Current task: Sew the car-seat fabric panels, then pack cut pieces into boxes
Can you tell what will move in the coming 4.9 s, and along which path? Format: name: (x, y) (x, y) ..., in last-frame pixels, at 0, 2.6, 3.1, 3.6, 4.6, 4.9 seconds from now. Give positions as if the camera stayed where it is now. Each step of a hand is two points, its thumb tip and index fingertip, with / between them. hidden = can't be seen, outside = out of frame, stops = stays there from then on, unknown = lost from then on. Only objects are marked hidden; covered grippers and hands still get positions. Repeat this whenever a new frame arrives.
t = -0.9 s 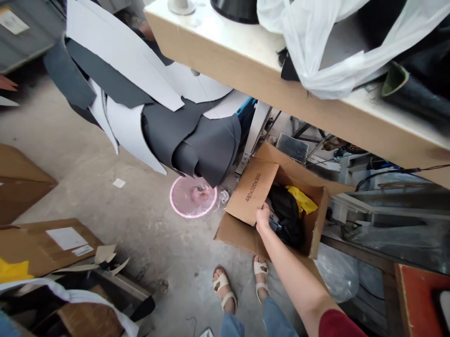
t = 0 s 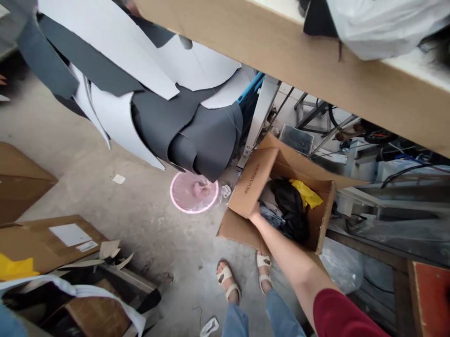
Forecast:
left hand: (227, 264)/(230, 254) (240, 265)/(235, 260) (233, 263)/(237, 262) stops

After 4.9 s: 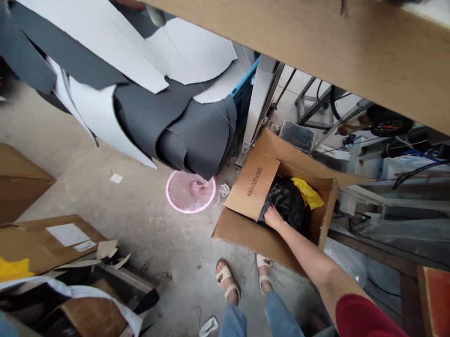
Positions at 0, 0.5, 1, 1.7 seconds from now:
grey crumpled fabric: (266, 207) (267, 208) (267, 212) (268, 218)
right hand: (264, 214)/(260, 205) (262, 222)/(256, 213) unknown

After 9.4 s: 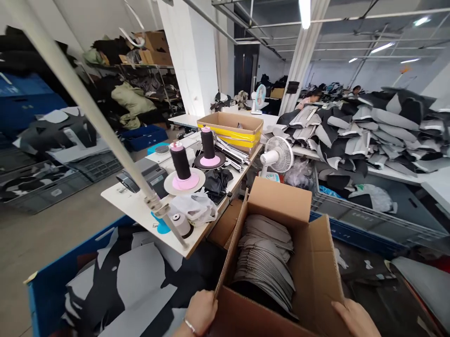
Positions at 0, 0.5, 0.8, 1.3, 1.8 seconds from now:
cardboard box of stacked grey cut pieces: (276, 267) (267, 216) (260, 209) (251, 205) (256, 204)
left hand: (212, 299)/(212, 306) (233, 232)/(233, 236) (231, 215)/(230, 219) (243, 220)/(245, 214) (257, 219)/(258, 223)

